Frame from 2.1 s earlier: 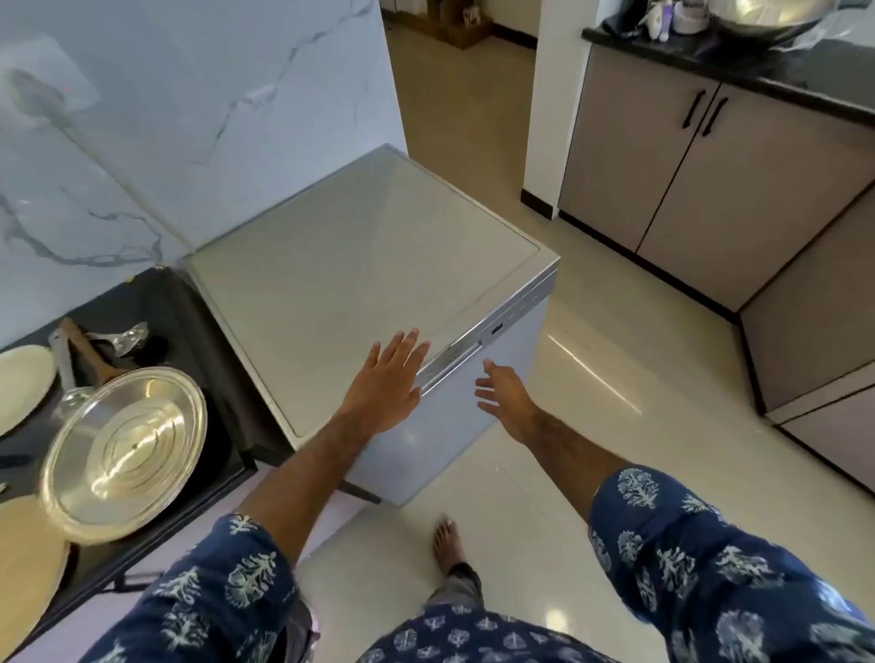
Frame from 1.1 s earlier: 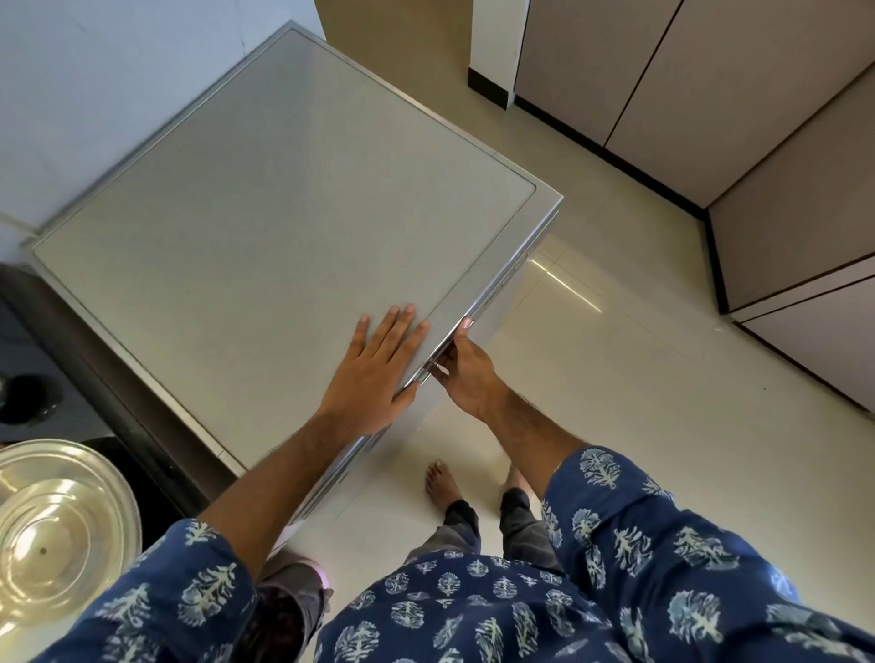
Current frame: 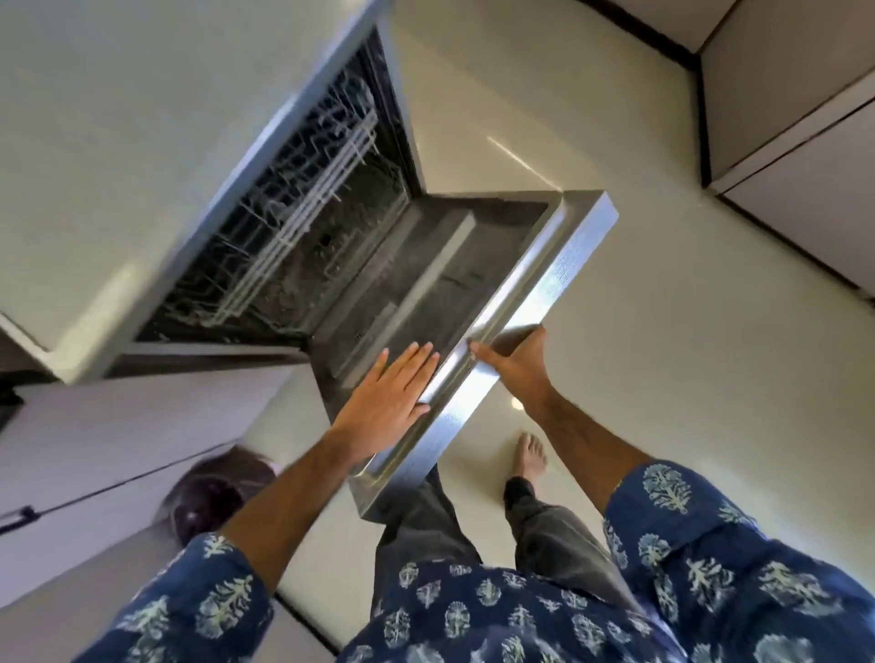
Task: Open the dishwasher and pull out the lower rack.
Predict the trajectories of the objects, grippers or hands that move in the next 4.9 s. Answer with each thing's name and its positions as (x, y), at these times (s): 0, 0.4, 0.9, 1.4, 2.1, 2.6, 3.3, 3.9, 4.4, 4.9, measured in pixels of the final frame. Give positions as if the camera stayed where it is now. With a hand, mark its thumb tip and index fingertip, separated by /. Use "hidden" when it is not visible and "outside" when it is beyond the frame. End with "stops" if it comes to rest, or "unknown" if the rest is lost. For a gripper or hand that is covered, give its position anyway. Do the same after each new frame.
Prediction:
stainless steel dishwasher door: (431, 321) (476, 340) (465, 337) (454, 337) (464, 350) stops
upper wire dishwasher rack: (280, 205) (280, 205) (280, 205) (280, 205) (280, 205) (275, 210) (326, 248) (368, 284) (362, 283) (379, 300)
left hand: (428, 405)/(429, 353) (497, 438)/(512, 400) (515, 431)/(534, 406) (503, 431)/(519, 404) (319, 243)/(338, 180) (244, 195)/(211, 107) (243, 204)/(225, 116) (223, 206)/(260, 150) stops
right hand: (469, 348)/(510, 339) (536, 399)/(571, 356) (551, 421)/(562, 371) (540, 410)/(553, 370) (372, 299)/(375, 257) (283, 222)/(305, 214) (374, 280)/(387, 285) (448, 342)/(451, 357) (444, 349)/(441, 310) (476, 365)/(475, 336)

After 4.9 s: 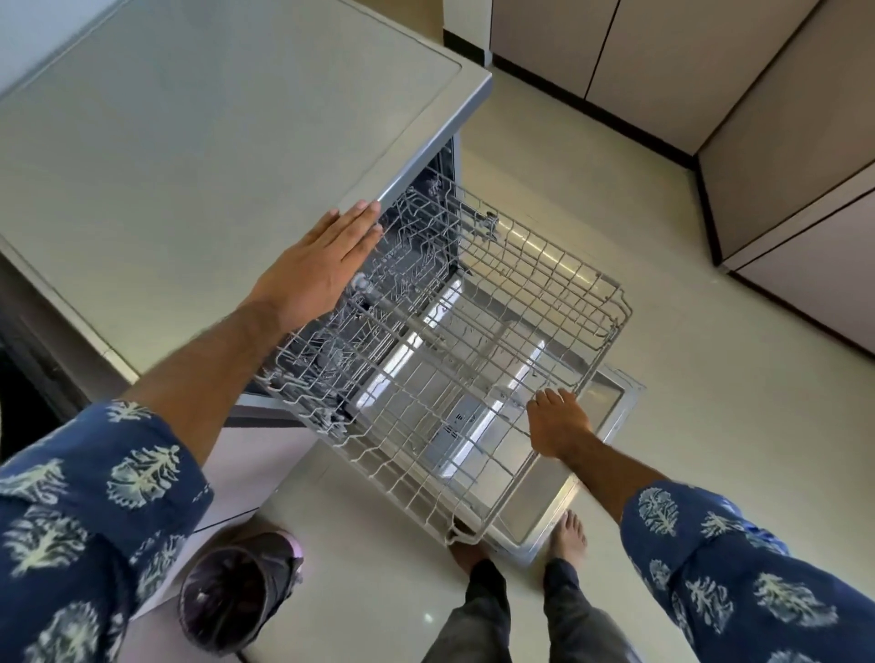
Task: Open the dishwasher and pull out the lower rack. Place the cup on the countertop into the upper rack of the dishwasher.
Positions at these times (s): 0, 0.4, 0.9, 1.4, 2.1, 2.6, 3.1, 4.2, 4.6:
left hand: (327, 270)/(376, 219) (374, 342)/(364, 274) (326, 662)/(228, 616) unknown
right hand: (538, 423)/(533, 395) (526, 432)/(515, 389) (427, 494)/(373, 420) outside unknown

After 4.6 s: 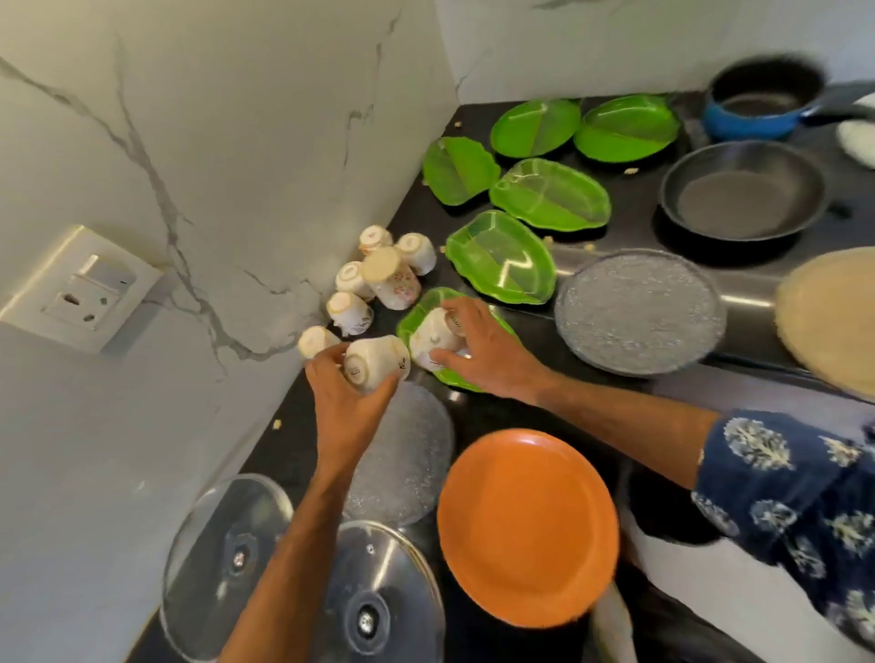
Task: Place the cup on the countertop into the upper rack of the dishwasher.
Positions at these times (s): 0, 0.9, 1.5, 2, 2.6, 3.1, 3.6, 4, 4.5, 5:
small white teacup: (375, 362) outside outside outside outside outside outside outside stops
small white teacup: (436, 338) outside outside outside outside outside stops
left hand: (398, 375)/(353, 350) outside outside outside outside outside outside outside outside (607, 598)/(556, 534)
right hand: (435, 354)/(446, 309) outside outside outside outside outside outside outside outside (721, 542)/(685, 453)

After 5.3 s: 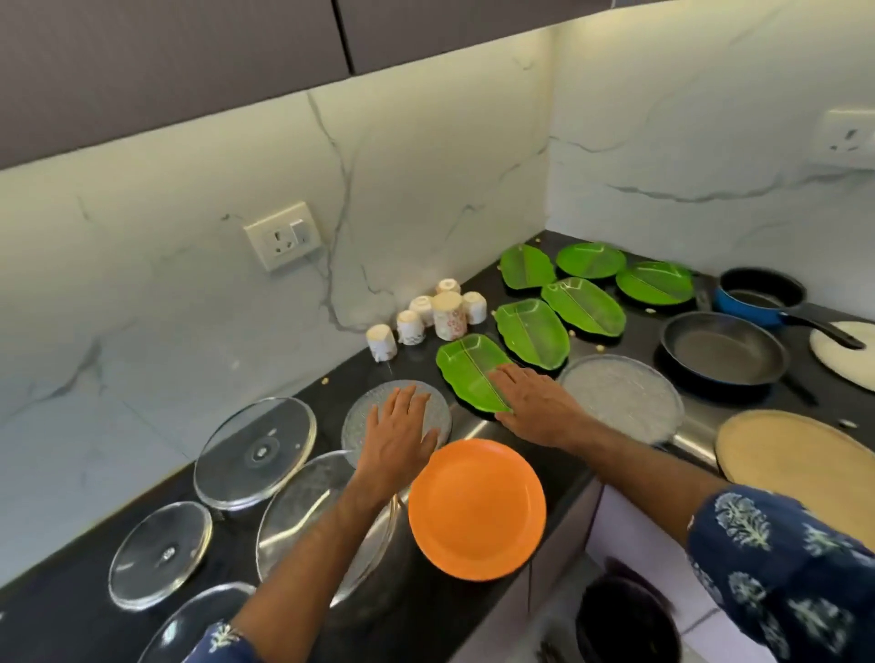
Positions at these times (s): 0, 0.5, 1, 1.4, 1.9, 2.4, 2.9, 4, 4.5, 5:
white floral teacup: (410, 327) (414, 311) (408, 326) (449, 315) (549, 399) outside hidden outside outside outside
white floral teacup: (381, 342) (381, 342) (381, 342) (386, 342) (407, 342) (697, 643) outside outside outside outside
left hand: (436, 430)/(424, 395) (398, 350)/(384, 330) (382, 341)/(367, 323) (390, 343)/(379, 326) (405, 348)/(402, 324) (721, 652)/(708, 630) unknown
right hand: (497, 414)/(490, 371) (424, 332)/(415, 316) (408, 319)/(401, 312) (455, 333)/(450, 305) (552, 409)/(559, 400) outside unknown

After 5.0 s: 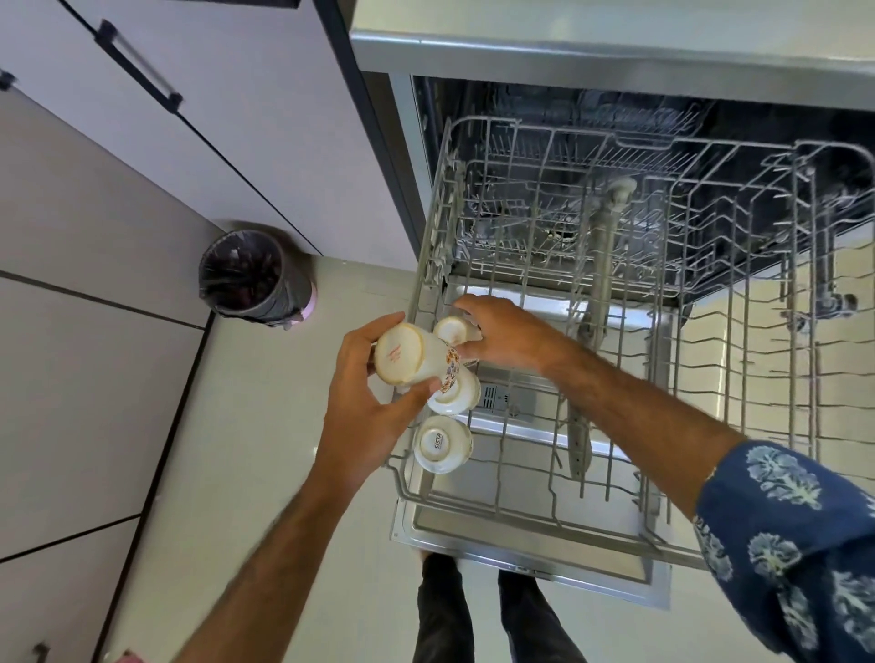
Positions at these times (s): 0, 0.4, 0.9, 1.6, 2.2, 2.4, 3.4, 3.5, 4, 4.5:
white floral teacup: (413, 357) (473, 309) (482, 282) (462, 285) stops
left hand: (437, 385)/(400, 323) (493, 335)/(452, 254) (439, 333)/(406, 279) (441, 332)/(411, 278) (413, 355)/(387, 294) (335, 384)/(300, 307) unknown
right hand: (452, 356)/(452, 313) (482, 361)/(470, 284) (485, 316)/(487, 259) (457, 302)/(466, 263) (478, 309)/(481, 272) (439, 343)/(431, 292) unknown

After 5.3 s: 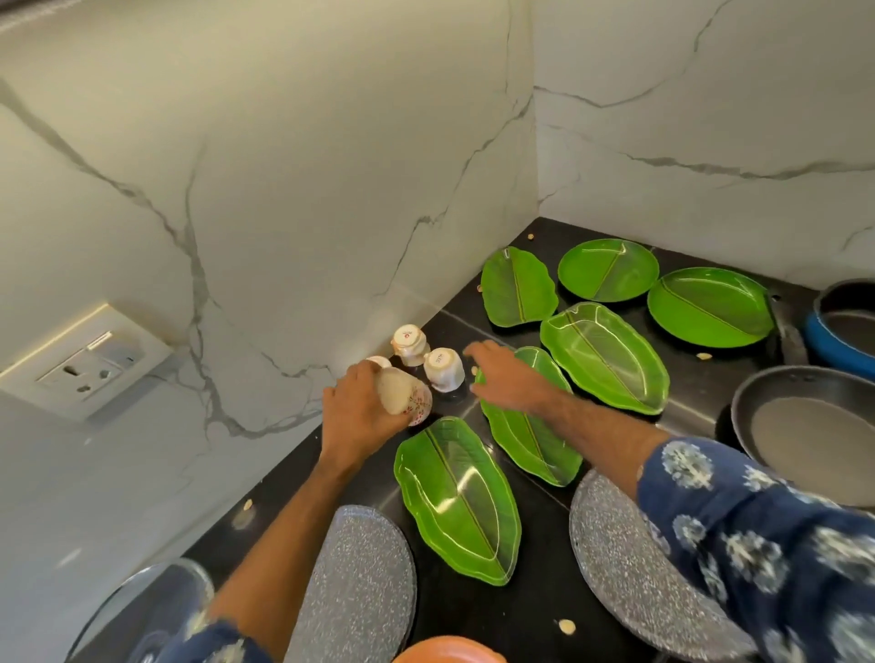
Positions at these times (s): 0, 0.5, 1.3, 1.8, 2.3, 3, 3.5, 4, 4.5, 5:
small white teacup with pale print: (443, 369) (432, 364) outside hidden hidden hidden outside outside outside outside
cream mug with red flowers: (403, 396) (330, 480) outside hidden hidden hidden outside outside hidden outside
left hand: (415, 415)/(380, 374) (318, 481)/(288, 472) outside unknown
right hand: (478, 390)/(472, 359) (425, 385)/(439, 350) unknown

